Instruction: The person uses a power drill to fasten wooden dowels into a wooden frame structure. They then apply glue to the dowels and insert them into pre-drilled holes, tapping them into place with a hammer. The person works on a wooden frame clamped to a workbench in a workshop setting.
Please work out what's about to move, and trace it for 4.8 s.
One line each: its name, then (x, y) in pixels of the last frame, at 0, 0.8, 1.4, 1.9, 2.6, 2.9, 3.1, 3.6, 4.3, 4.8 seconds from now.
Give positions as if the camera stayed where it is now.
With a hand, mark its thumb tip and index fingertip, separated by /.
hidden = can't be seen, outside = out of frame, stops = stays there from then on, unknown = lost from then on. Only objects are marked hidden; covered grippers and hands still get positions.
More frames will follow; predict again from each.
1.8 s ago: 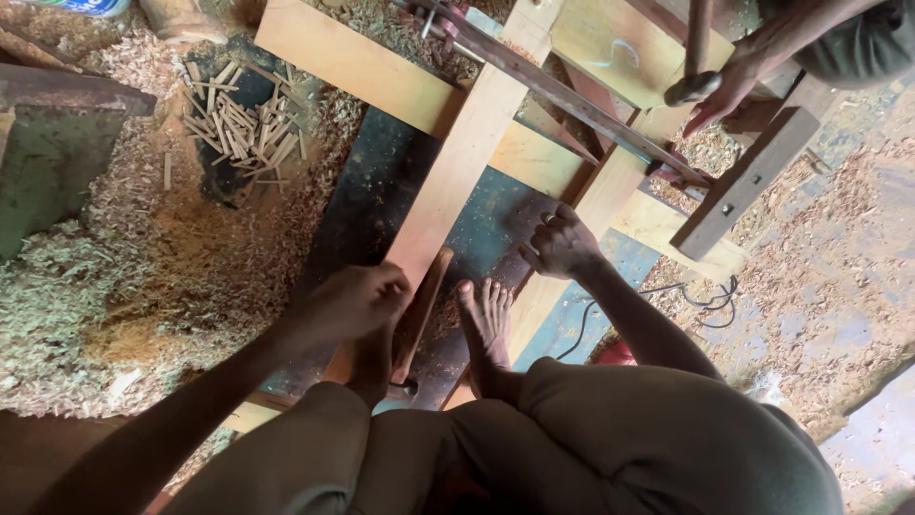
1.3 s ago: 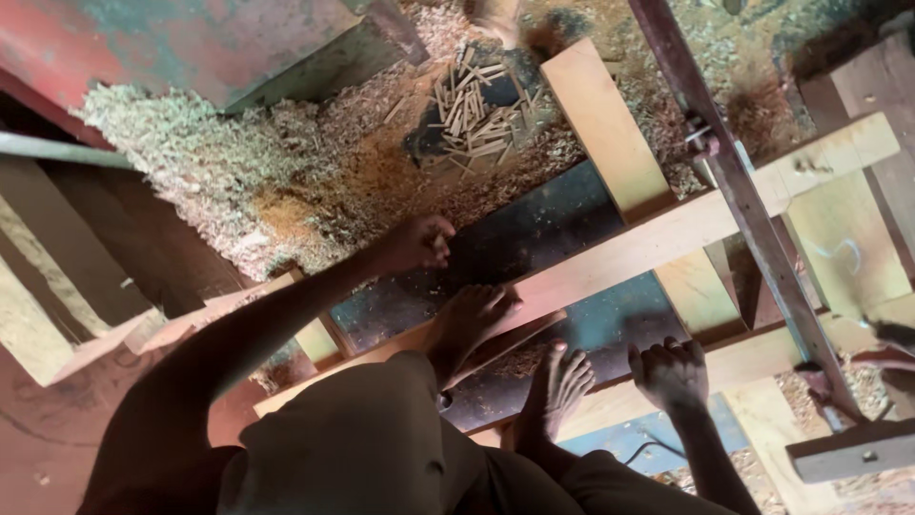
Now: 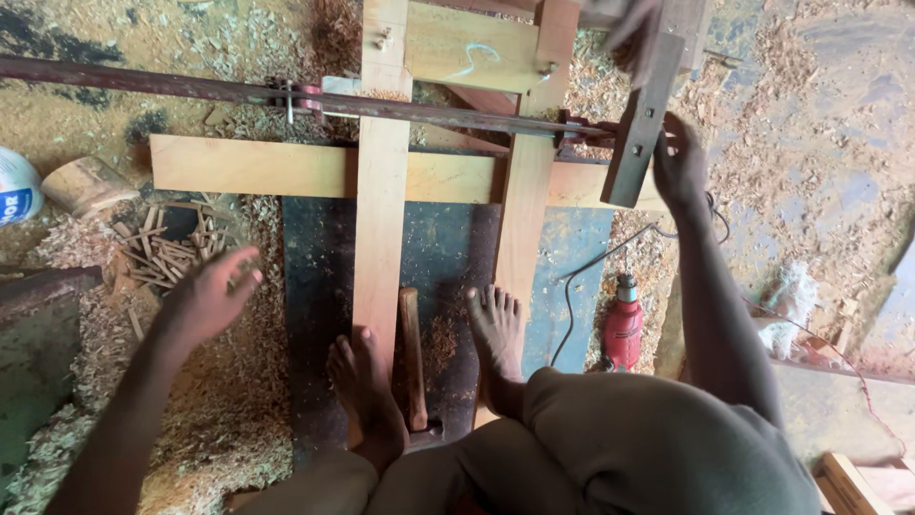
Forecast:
long red metal bar clamp with wooden end block: (429, 114) (415, 122) (411, 114) (410, 115) (409, 143) (419, 139) (419, 133) (423, 124) stops
left hand: (257, 277)/(252, 256) (309, 268)/(314, 243) (369, 247)/(375, 235) (357, 236)/(380, 219) (664, 135)/(671, 79) (653, 135)/(662, 79) (655, 122)/(660, 68) (664, 131)/(671, 71) stops
right hand: (660, 125)/(654, 118) (633, 142)/(629, 156) (637, 175)/(641, 170) (641, 148)/(647, 153) (658, 72)/(642, 77) (676, 104)/(671, 109) (688, 133)/(666, 149) (631, 150)/(648, 127) (643, 88)/(631, 98) (654, 180)/(642, 193)

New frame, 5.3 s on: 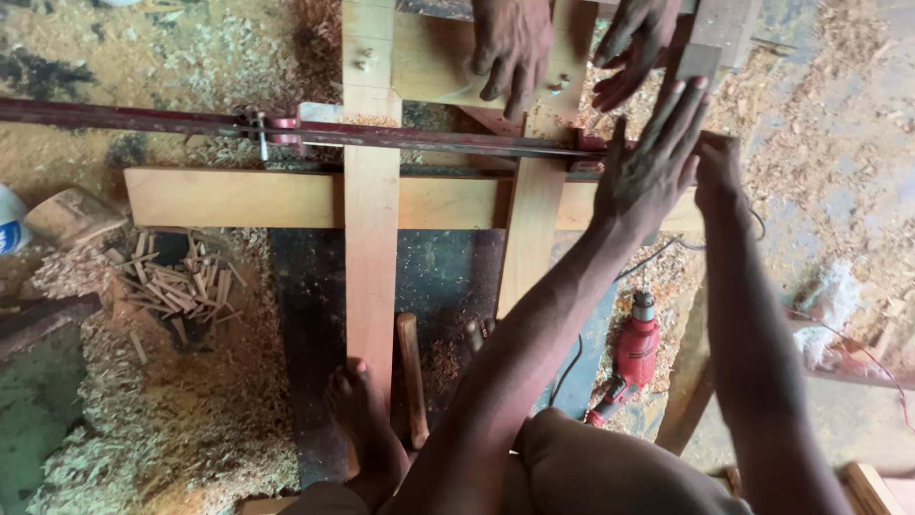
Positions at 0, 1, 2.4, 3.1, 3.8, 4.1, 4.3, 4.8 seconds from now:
long red metal bar clamp with wooden end block: (432, 140) (432, 144) (440, 139) (451, 135) (449, 146) (456, 140) (452, 147) (455, 137)
left hand: (703, 158)/(710, 92) (709, 157)/(715, 92) (712, 162)/(725, 94) (721, 165)/(729, 98) (705, 168)/(715, 99) (715, 165)/(722, 98) (713, 165)/(716, 98) (697, 152)/(729, 92)
right hand: (686, 135)/(679, 131) (687, 140)/(681, 148) (715, 158)/(700, 180) (732, 78)/(717, 83) (675, 140)/(689, 130) (705, 85)/(705, 91) (692, 135)/(697, 139) (740, 114)/(721, 136)

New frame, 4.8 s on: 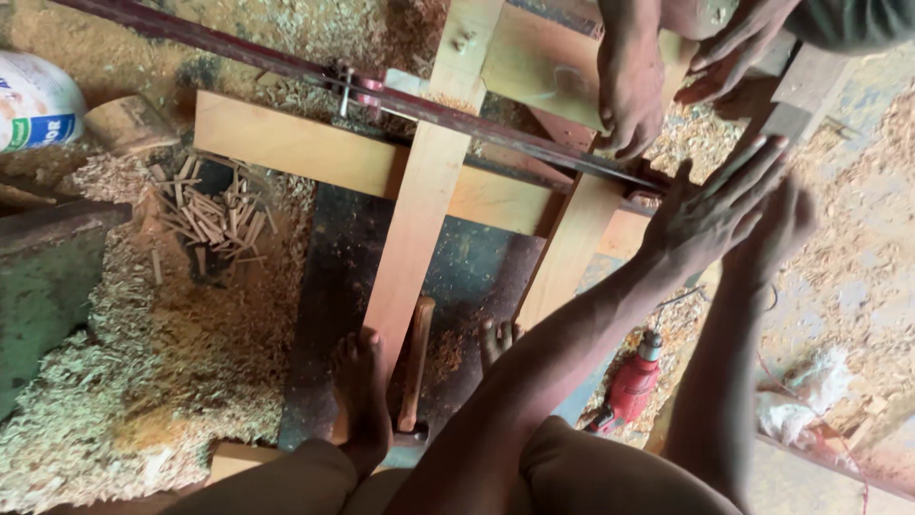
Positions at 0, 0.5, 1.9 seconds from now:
long red metal bar clamp with wooden end block: (493, 133) (487, 120) (479, 107)
left hand: (734, 207)/(785, 156) (660, 179)/(729, 148) (379, 84)/(389, 79)
right hand: (783, 179)/(757, 195) (754, 225)/(734, 220) (711, 213)/(774, 158)

